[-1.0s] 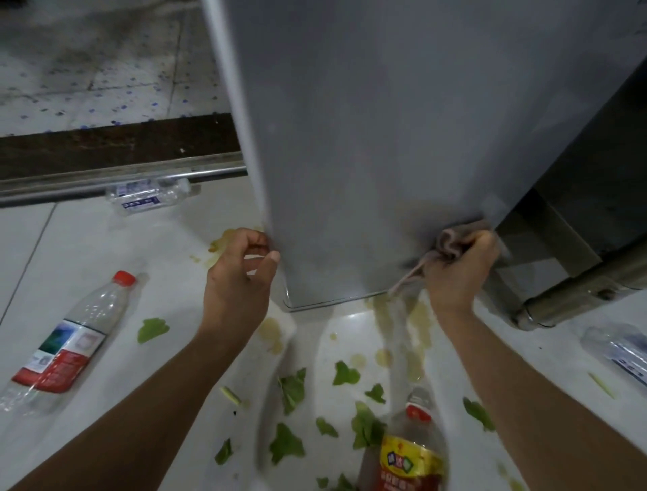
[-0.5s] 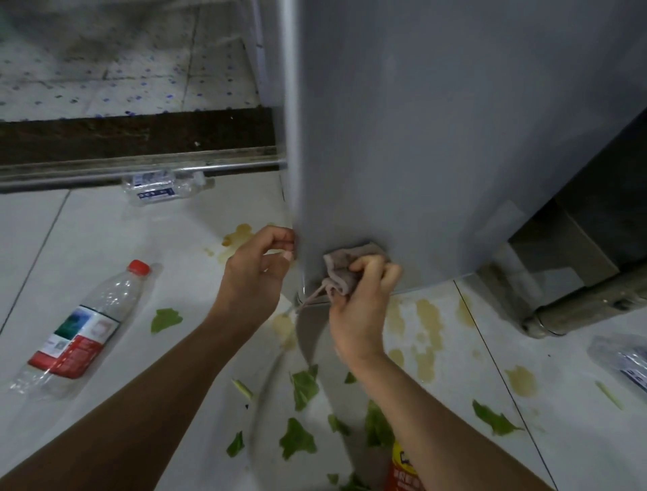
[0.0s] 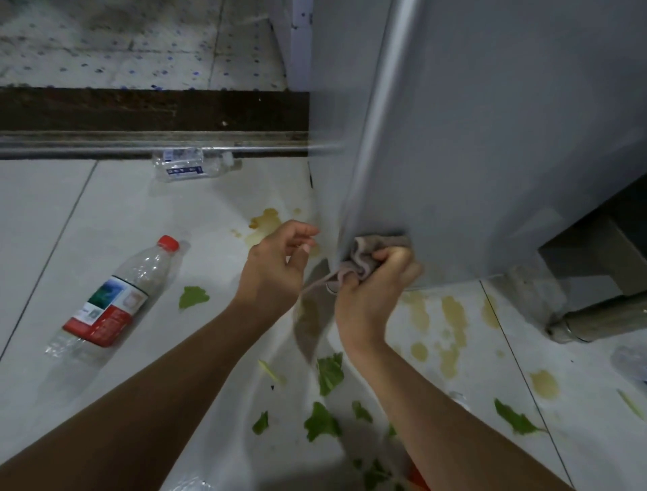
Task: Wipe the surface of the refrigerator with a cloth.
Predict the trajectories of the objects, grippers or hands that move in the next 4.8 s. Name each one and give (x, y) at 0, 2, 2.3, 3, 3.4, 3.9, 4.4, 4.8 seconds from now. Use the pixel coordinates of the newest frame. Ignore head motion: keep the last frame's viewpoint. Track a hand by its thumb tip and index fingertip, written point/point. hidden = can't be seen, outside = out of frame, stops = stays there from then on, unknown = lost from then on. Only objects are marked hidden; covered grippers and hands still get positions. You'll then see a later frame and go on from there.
brownish-gray cloth: (366, 256) hidden (376, 292) (296, 313) (332, 284) hidden hidden outside
left hand: (306, 242)/(317, 230) (352, 246)/(335, 246) (344, 252)/(338, 246) (280, 274)/(303, 238) (258, 247)/(267, 216) (284, 67)/outside outside (307, 36)/outside

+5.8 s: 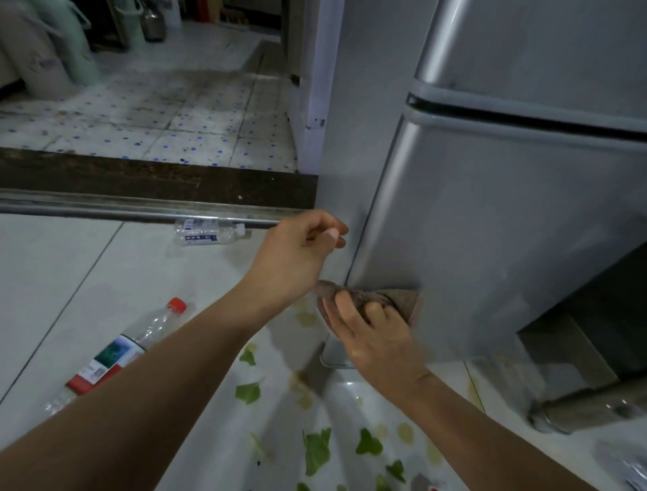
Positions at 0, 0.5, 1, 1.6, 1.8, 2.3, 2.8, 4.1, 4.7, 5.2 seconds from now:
brownish-gray cloth: (370, 303) (347, 350) (347, 358) (334, 376) (300, 360) hidden hidden outside outside outside
left hand: (334, 230)/(349, 233) (360, 274)/(352, 277) (360, 271)/(350, 277) (298, 306)/(302, 290) (248, 290)/(257, 277) unknown
right hand: (349, 314)/(333, 295) (331, 368)/(315, 346) (334, 386)/(325, 372) (354, 396)/(349, 390) (349, 390)/(294, 344) unknown

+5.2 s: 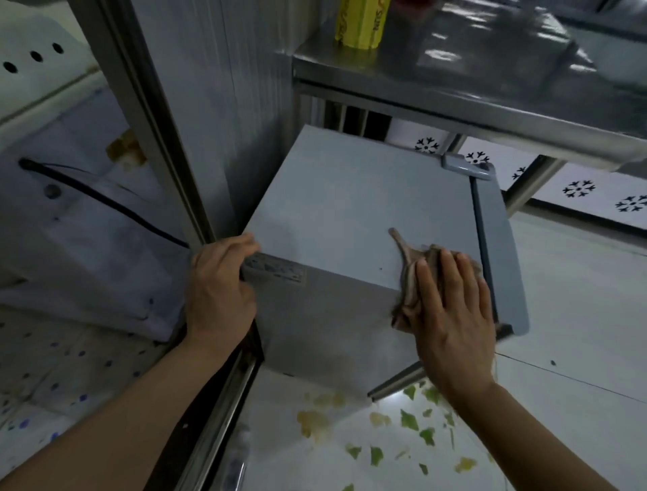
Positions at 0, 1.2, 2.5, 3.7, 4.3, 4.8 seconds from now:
brownish-gray cloth: (430, 278) (256, 241) (387, 298) (468, 332) (449, 339) (384, 331)
left hand: (228, 288)/(252, 249) (214, 276)/(204, 256) (285, 292)/(242, 261) (328, 320)/(312, 290) (322, 333)/(315, 312) (294, 323)/(279, 305)
right hand: (417, 303)/(431, 261) (253, 274)/(235, 244) (363, 306)/(388, 287) (440, 334)/(491, 322) (423, 336)/(463, 325) (364, 334)/(375, 321)

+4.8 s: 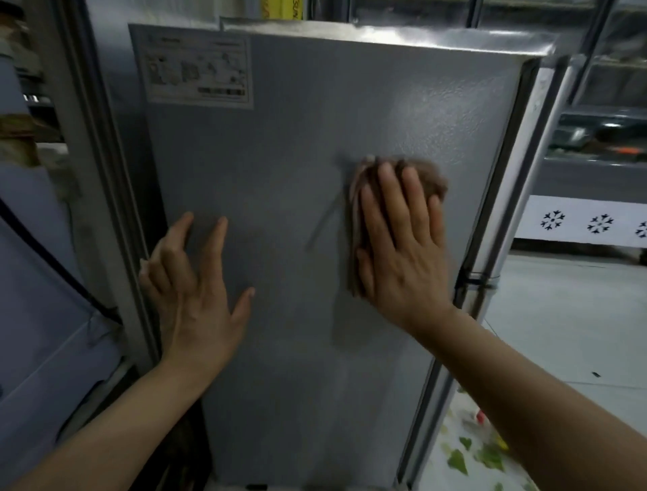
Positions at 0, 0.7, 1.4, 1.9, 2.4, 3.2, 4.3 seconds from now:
brownish-gray cloth: (392, 202) (301, 241) (232, 286) (206, 300) (236, 325) (372, 292) (426, 364)
left hand: (248, 289)/(217, 219) (215, 310)/(176, 236) (176, 343)/(137, 276) (154, 369)/(119, 306) (183, 362)/(154, 301) (231, 349)/(179, 303) (235, 382)/(193, 343)
right hand: (363, 237)/(374, 178) (286, 290)/(268, 243) (254, 329)/(204, 302) (213, 345)/(181, 315) (255, 358)/(214, 336) (369, 312)/(362, 275) (416, 381)/(423, 344)

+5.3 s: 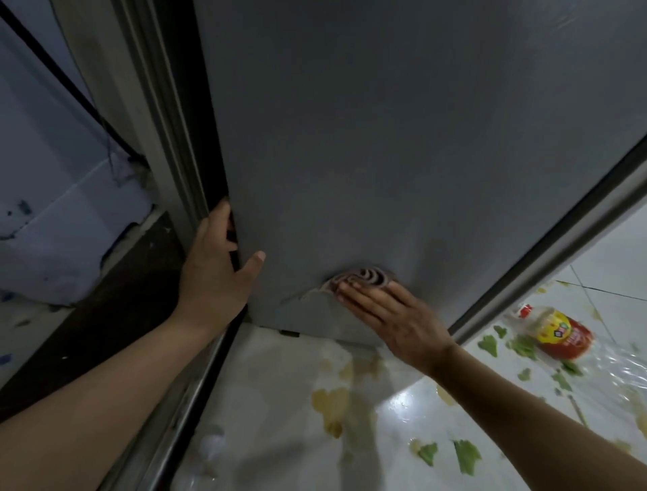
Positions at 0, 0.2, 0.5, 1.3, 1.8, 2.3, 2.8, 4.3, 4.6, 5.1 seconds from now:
brownish-gray cloth: (362, 280) (358, 216) (306, 266) (250, 295) (337, 240) (397, 261) (424, 298) (420, 339) (344, 323) (366, 338)
left hand: (264, 246)/(238, 190) (252, 258)/(235, 199) (227, 268)/(214, 211) (198, 292)/(186, 242) (252, 274)/(228, 226) (266, 261)/(234, 227) (261, 266)/(235, 231) (259, 285)/(242, 280) (250, 290)/(243, 280) (244, 297)/(246, 280)
right hand: (381, 310)/(344, 293) (359, 250)/(331, 217) (329, 298)/(289, 281) (273, 327)/(235, 315) (350, 268)/(318, 244) (424, 285)/(386, 266) (460, 312)/(415, 306) (426, 341)/(422, 335) (339, 331)/(327, 321) (375, 337)/(358, 331)

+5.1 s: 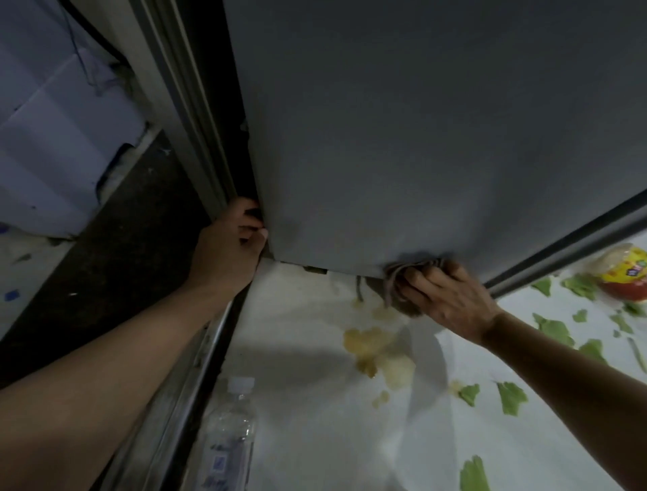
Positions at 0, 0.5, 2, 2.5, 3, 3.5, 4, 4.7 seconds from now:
brownish-gray cloth: (409, 277) (274, 251) (492, 301) outside (572, 255) (483, 296) (502, 286) outside
left hand: (264, 229)/(265, 208) (225, 237)/(234, 206) (317, 237)/(277, 221) (499, 244)/(537, 175) (495, 227)/(537, 181) (494, 216)/(535, 176) (494, 224)/(537, 180) unknown
right hand: (421, 276)/(399, 269) (286, 270)/(263, 252) (510, 318)/(500, 305) outside (578, 263)/(614, 248) (496, 298)/(515, 279) (518, 279)/(542, 269) outside

